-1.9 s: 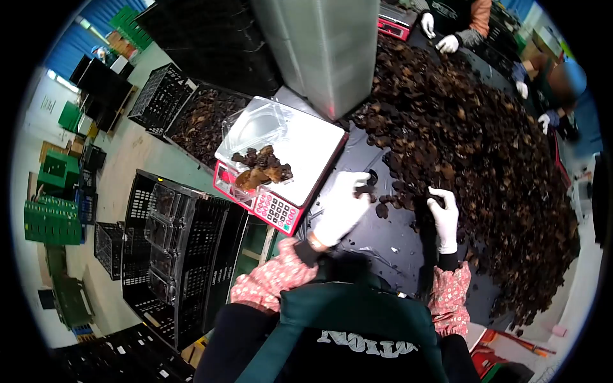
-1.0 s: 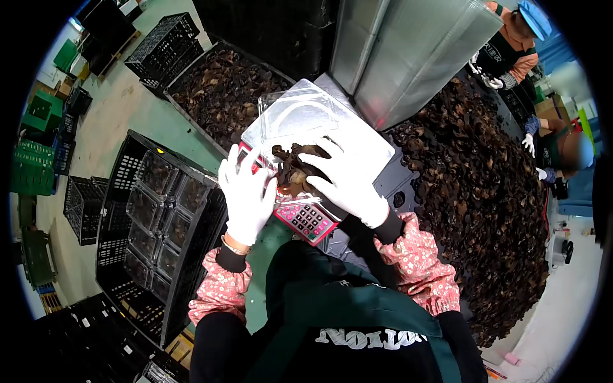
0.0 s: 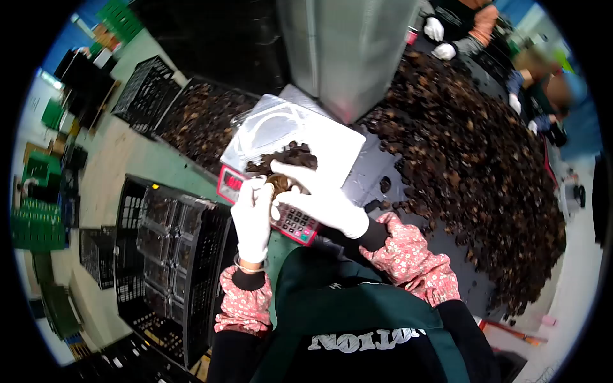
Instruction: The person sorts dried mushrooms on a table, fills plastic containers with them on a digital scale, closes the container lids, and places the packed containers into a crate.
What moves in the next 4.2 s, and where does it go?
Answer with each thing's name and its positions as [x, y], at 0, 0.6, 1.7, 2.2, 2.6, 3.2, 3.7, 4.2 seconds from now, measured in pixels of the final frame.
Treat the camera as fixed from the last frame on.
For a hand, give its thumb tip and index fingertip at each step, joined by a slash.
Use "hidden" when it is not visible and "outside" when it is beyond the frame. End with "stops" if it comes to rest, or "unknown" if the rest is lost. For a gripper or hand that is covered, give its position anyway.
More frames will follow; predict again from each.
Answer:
dark dried mushroom piece: hidden [389, 205] [403, 210] [379, 226] [281, 204] hidden hidden hidden
small handful of dark mushrooms: hidden hidden [424, 207] [392, 211] [383, 188] [298, 160] hidden hidden
left hand: [270, 187]/[271, 186] [380, 211]/[380, 195] [398, 222]/[393, 213] [384, 229]/[379, 221] [292, 203]/[281, 192] [275, 192]/[258, 164] [274, 187]/[261, 161] [276, 190]/[271, 176]
right hand: [286, 193]/[280, 169] [436, 315]/[441, 307] [421, 210]/[425, 200] [393, 212]/[392, 201] [377, 193]/[377, 182] [303, 165]/[284, 148] [306, 156]/[287, 142] [290, 185]/[285, 178]

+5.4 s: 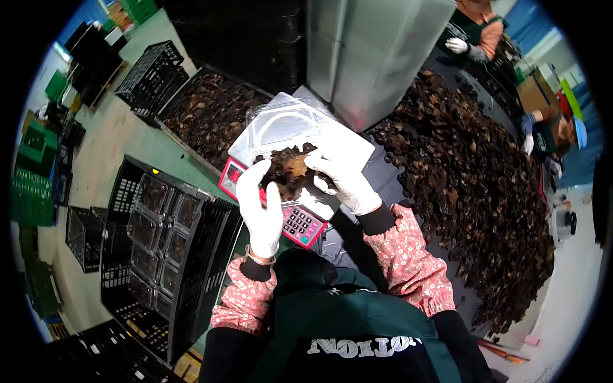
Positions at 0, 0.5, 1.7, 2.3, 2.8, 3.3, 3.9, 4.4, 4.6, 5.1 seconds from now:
clear plastic clamshell container: [289, 158] [286, 159] [286, 159] [286, 159] [286, 159] [288, 159] [307, 176] [294, 181] [210, 194] [134, 279]
light brown mushroom piece: [298, 166] [425, 310] hidden hidden hidden hidden hidden hidden hidden hidden
dark dried mushroom piece: hidden hidden [394, 206] [302, 171] [315, 178] [315, 178] hidden hidden hidden hidden
left hand: [267, 186]/[264, 165] [382, 244]/[388, 240] [394, 211]/[392, 201] [328, 242]/[330, 230] [207, 209]/[218, 207] [259, 202]/[256, 188] [275, 204]/[273, 187] [249, 222]/[246, 202] [188, 260]/[181, 235] [124, 280]/[123, 278]
right hand: [312, 163]/[306, 164] [429, 307]/[428, 313] [414, 223]/[411, 210] [291, 179]/[288, 157] [363, 154]/[358, 153] [309, 121]/[324, 106] [347, 188]/[348, 192] [338, 208]/[333, 214] [260, 258]/[255, 257] [281, 250]/[273, 246]

